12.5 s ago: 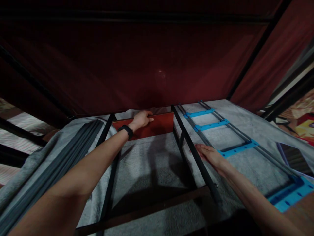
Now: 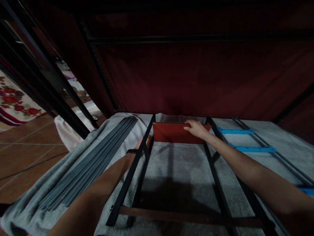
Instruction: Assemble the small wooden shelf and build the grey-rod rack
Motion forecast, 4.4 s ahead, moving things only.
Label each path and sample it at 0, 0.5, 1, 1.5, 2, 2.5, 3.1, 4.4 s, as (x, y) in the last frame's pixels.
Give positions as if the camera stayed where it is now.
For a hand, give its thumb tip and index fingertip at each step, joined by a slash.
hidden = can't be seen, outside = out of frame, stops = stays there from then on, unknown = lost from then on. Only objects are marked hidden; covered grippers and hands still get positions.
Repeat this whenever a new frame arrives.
red-brown wooden shelf board: (180, 133) (181, 140) (183, 146) (182, 133) stops
black metal shelf frame with wooden panel: hidden (186, 188) (188, 190) (185, 184) (183, 185) (184, 185) (185, 184) (176, 186)
right hand: (185, 128)/(184, 124) (208, 146)/(206, 132) (187, 149)/(180, 145) (184, 129)/(182, 129) (184, 126)/(182, 125) stops

